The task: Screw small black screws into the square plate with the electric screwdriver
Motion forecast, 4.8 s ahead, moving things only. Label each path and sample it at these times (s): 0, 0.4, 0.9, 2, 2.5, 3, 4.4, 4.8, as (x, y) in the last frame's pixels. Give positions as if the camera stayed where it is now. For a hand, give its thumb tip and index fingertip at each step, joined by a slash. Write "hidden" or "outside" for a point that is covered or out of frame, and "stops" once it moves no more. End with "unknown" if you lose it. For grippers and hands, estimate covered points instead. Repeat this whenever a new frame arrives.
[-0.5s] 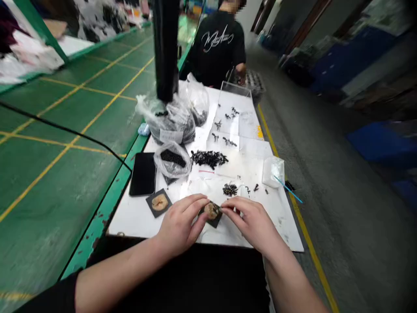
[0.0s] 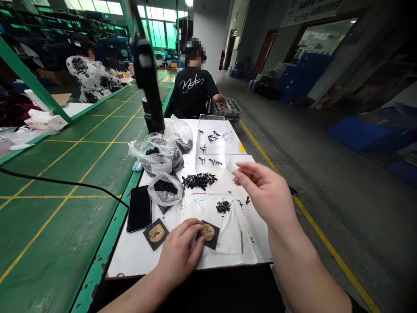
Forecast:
small black plastic part: (248, 199) (248, 199) (248, 199) (209, 230) (210, 231) hidden (202, 227) (207, 231)
left hand: (201, 236)/(205, 229) (202, 236)/(205, 233) (203, 236)/(205, 234) (206, 238)/(207, 228) (209, 242)/(209, 228) (211, 246)/(212, 232) (201, 234)/(204, 221) (209, 239)/(205, 236)
right hand: (235, 171)/(236, 163) (254, 211)/(250, 211) (251, 205)/(248, 201) (214, 227)/(211, 231) (221, 224)/(216, 220) (216, 204)/(214, 203) (211, 233)/(206, 232) (218, 235)/(211, 232)

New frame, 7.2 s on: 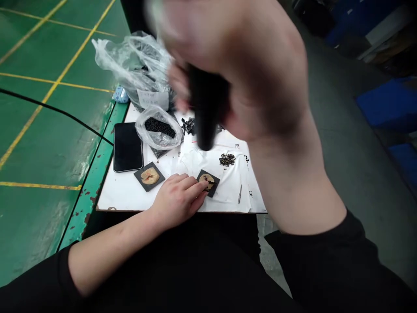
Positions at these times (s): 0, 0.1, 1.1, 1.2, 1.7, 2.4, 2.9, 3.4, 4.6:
black electric screwdriver: (207, 87) (270, 79) (286, 142) (285, 142) (270, 151) (275, 139) (279, 112) (269, 51) (232, 99)
small black plastic part: (208, 182) (208, 182) (208, 180) (208, 180) (209, 180) (209, 180) (208, 180) (214, 171) hidden
left hand: (205, 193)/(207, 186) (205, 194)/(208, 186) (205, 193)/(209, 185) (204, 193)/(208, 185) (204, 191)/(208, 184) (205, 191)/(208, 184) (206, 184)/(210, 176) (258, 124)/(261, 93) (236, 116)/(241, 96)
right hand: outside/(152, 15) (229, 99)/(221, 72) (276, 137)/(272, 135) (278, 137)/(274, 135) (290, 150)/(275, 139) (253, 145)/(253, 127) (254, 141)/(241, 118) (226, 126)/(223, 115) (231, 167)/(230, 167)

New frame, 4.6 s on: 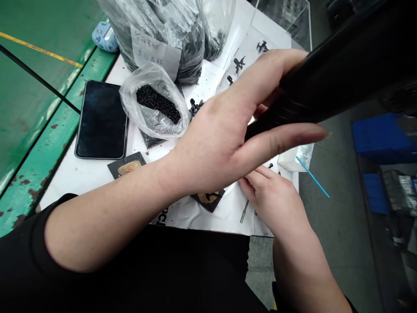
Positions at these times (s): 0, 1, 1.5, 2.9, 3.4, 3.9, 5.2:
black electric screwdriver: (339, 78) (324, 85) (290, 96) (288, 93) (288, 94) (313, 87) (322, 83)
right hand: (241, 176)/(238, 176) (222, 202)/(217, 195) (223, 203)/(214, 194) (214, 179)/(212, 184) (217, 178)/(215, 186) (218, 176)/(219, 185) (212, 174)/(207, 174)

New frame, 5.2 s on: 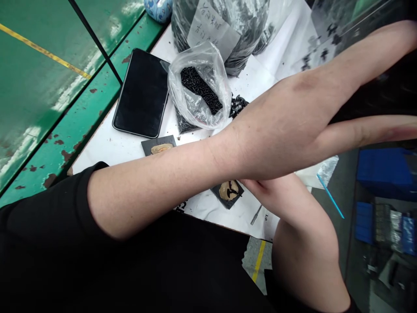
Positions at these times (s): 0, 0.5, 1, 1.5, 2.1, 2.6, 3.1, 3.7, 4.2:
black electric screwdriver: (388, 94) (388, 93) (384, 91) (382, 88) (376, 89) (383, 89) hidden hidden hidden
left hand: (286, 138)/(345, 128) (303, 137)/(373, 113) (291, 139)/(342, 152) (290, 121)/(326, 134) (271, 129)/(271, 158) (304, 91)/(329, 120) unknown
right hand: (238, 168)/(231, 168) (238, 167)/(227, 158) (247, 193)/(240, 189) (243, 199)/(238, 191) (242, 201)/(238, 192) (246, 204)/(239, 195) unknown

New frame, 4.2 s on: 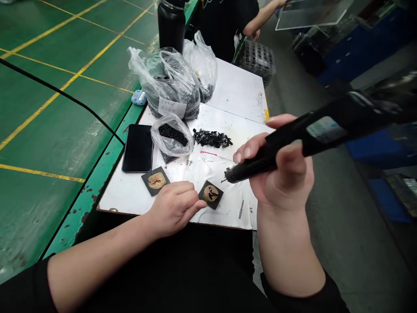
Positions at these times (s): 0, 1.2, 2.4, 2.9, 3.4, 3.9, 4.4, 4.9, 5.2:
black electric screwdriver: (313, 132) hidden (310, 185) (310, 184) (310, 182) (310, 181) outside stops
left hand: (205, 201)/(192, 210) (213, 204)/(210, 192) (210, 206)/(214, 200) (208, 205)/(215, 200) (207, 205)/(215, 200) (205, 203)/(214, 200) (207, 202)/(215, 195) (201, 198)/(208, 196) (203, 198)/(207, 195)

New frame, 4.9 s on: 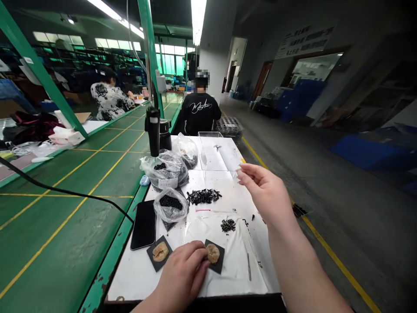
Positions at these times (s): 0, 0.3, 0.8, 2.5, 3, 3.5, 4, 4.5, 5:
thin blue applicator stick: (280, 213) (280, 213) (280, 213) (284, 216) (296, 209) (252, 246) (248, 248) (253, 247) (284, 205)
left hand: (203, 261)/(210, 257) (205, 262)/(210, 257) (206, 261)/(209, 256) (213, 268)/(212, 248) (211, 266)/(210, 248) (214, 269)/(212, 249) (215, 270)/(213, 248) (214, 268)/(213, 248) (211, 265)/(212, 247)
right hand: (238, 176)/(237, 174) (249, 222)/(245, 221) (259, 222)/(252, 215) (293, 227)/(298, 217) (313, 218)/(316, 213) (269, 243)/(272, 239) (262, 246)/(264, 240) (270, 244)/(271, 238) (300, 213)/(299, 208)

